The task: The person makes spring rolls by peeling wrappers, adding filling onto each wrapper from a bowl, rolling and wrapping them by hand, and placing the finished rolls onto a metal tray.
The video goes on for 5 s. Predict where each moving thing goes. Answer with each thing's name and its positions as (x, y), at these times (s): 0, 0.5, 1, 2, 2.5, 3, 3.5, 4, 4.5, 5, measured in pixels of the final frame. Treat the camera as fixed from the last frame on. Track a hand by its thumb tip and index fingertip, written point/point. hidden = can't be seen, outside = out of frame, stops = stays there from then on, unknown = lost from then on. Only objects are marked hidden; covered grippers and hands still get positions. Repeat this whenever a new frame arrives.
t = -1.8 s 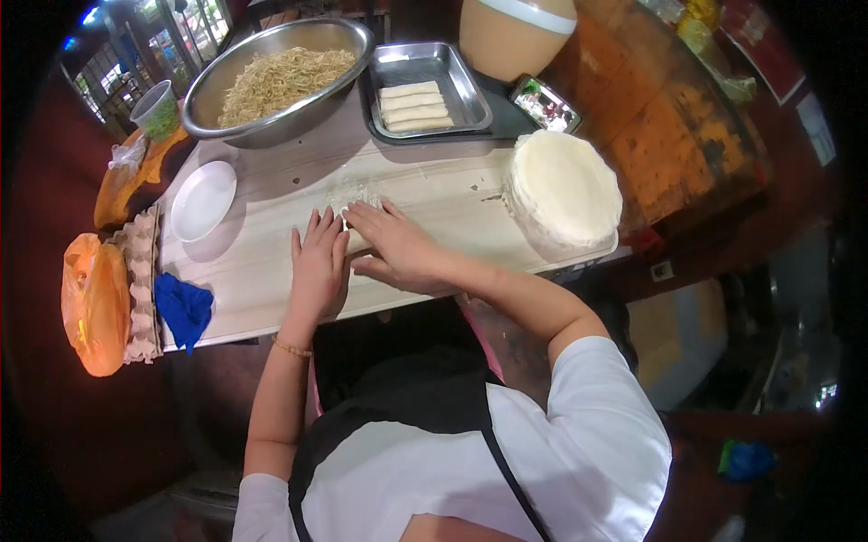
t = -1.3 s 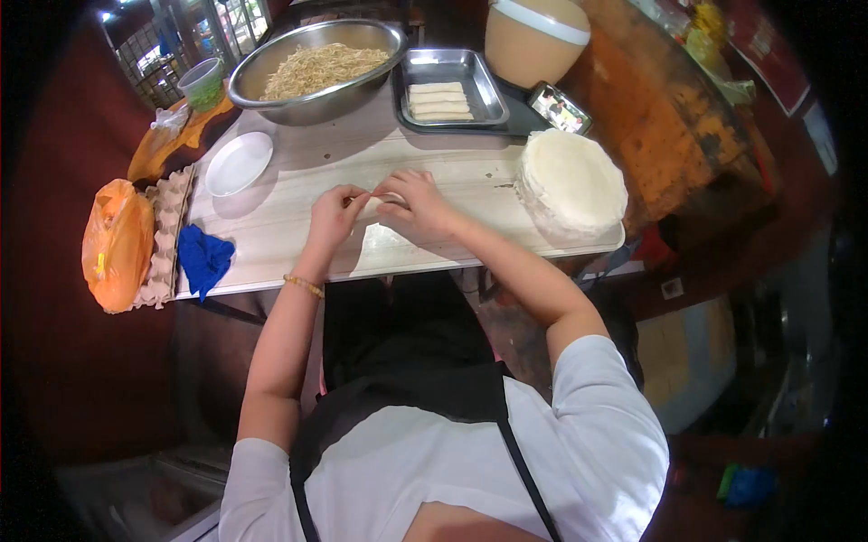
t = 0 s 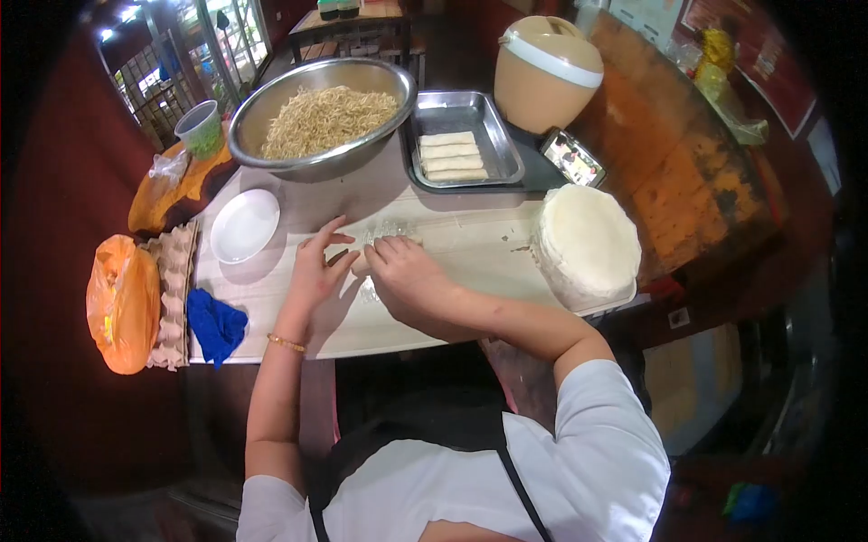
spring roll: (369, 263) (425, 151) (438, 128) stops
blue cloth: (216, 325) (216, 325) (216, 325) (216, 325) (218, 315) (221, 298) (447, 243) (320, 276) (247, 313) (247, 313)
left hand: (356, 255)/(349, 219) (340, 208)/(330, 185) (343, 209)/(334, 191) (341, 210)/(336, 190) (213, 310)/(198, 298) (233, 294)/(224, 275) (444, 255)/(449, 228) (325, 278)/(311, 256) (393, 293)/(383, 267) (480, 385)/(494, 370)
right hand: (385, 275)/(373, 248) (436, 158)/(430, 145) (442, 129)/(432, 119) (565, 186)/(564, 156) (778, 225)/(782, 224) (750, 205)/(751, 208) (750, 207)/(750, 208) (753, 214)/(754, 214) (749, 207)/(749, 207) (743, 203)/(745, 195)

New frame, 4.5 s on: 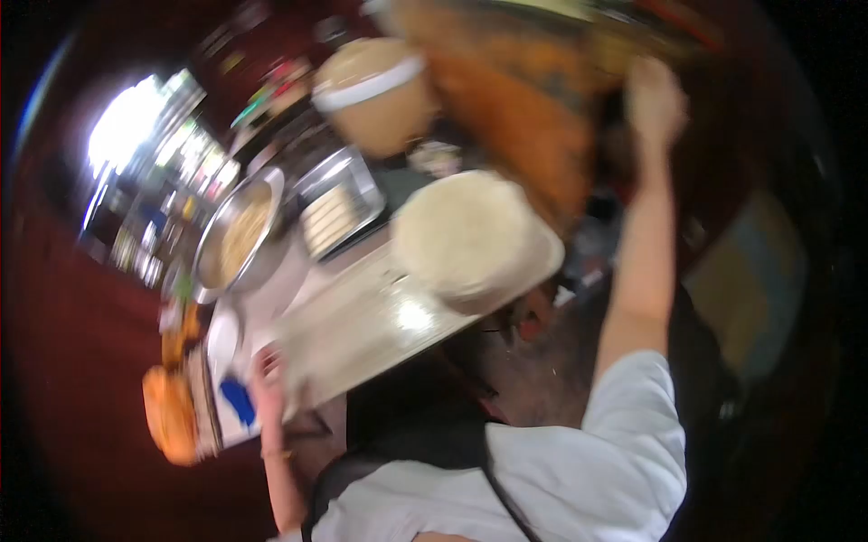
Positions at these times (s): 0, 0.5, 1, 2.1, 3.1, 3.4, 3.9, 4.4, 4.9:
black smartphone: hidden hidden hidden hidden hidden hidden (395, 395) (376, 405) (242, 401)
left hand: (288, 361)/(279, 344) (432, 409)/(445, 391) (398, 428)/(414, 420) (395, 415)/(402, 381) (396, 394)/(411, 386) (360, 427)/(374, 419) (385, 412)/(398, 400) (221, 400)/(243, 375) (210, 468)/(273, 437)
right hand: (635, 58)/(643, 59) (648, 60)/(650, 50) (399, 283)/(405, 267) (419, 420)/(426, 415) (420, 418)/(428, 415) (412, 420)/(413, 414) (385, 408)/(389, 396) (372, 413)/(359, 399) (249, 427)/(228, 419)

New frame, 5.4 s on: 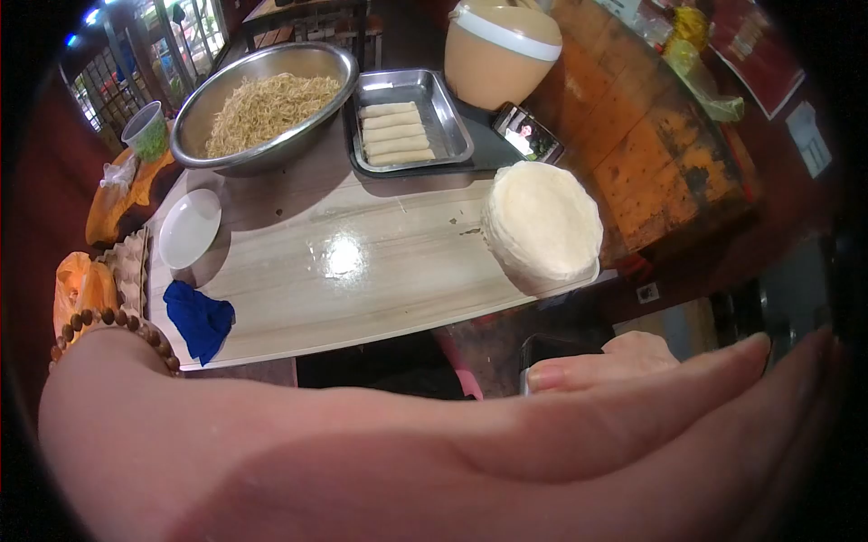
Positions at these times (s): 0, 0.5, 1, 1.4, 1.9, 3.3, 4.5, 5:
black smartphone: (557, 369) (549, 362) (543, 356) (651, 288) (601, 263) hidden hidden (586, 282)
thin round spring roll wrapper: (547, 220) (547, 220) (547, 220) (547, 220) (547, 220) (547, 211) (541, 218) (580, 142)
left hand: (637, 491)/(613, 409) (643, 483)/(622, 392) (652, 469)/(632, 378) (573, 494)/(608, 348) (293, 320)/(319, 283) (283, 306)/(300, 286) (277, 301)/(297, 284) (379, 298)/(397, 289)
right hand: (554, 432)/(545, 422) (577, 425)/(582, 396) (551, 413)/(531, 392) (657, 258)/(680, 237) (598, 258)/(606, 257) (529, 244)/(540, 224) (553, 204)/(557, 209) (609, 93)/(609, 104)

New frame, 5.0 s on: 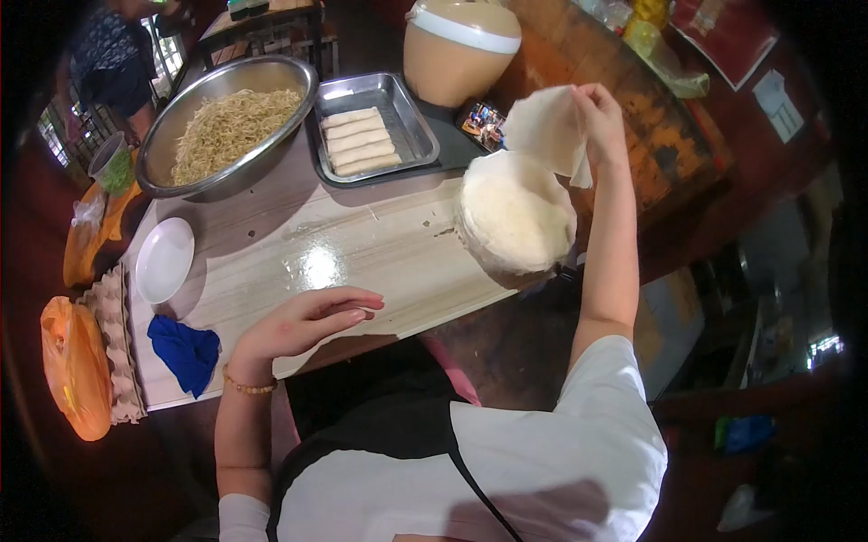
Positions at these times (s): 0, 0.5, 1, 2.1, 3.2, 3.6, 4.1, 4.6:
thin round spring roll wrapper: (547, 131) (436, 203) (402, 278) hidden hidden hidden hidden hidden
thin round spring roll wrapper: (518, 209) (517, 208) (516, 207) (408, 276) (405, 231) stops
left hand: (363, 313)/(379, 300) (372, 251)/(382, 228) (354, 255)/(353, 239) (357, 253)/(380, 238) (333, 253)/(328, 228) (338, 254)/(336, 231) (344, 259)/(341, 237) (349, 269)/(348, 243)
right hand: (573, 81)/(573, 92) (475, 114)/(466, 119) (498, 223)/(506, 202) (438, 201)/(429, 203) (427, 197)/(434, 181) (495, 246)/(504, 217) (515, 223)/(516, 224) (548, 184)/(540, 184)

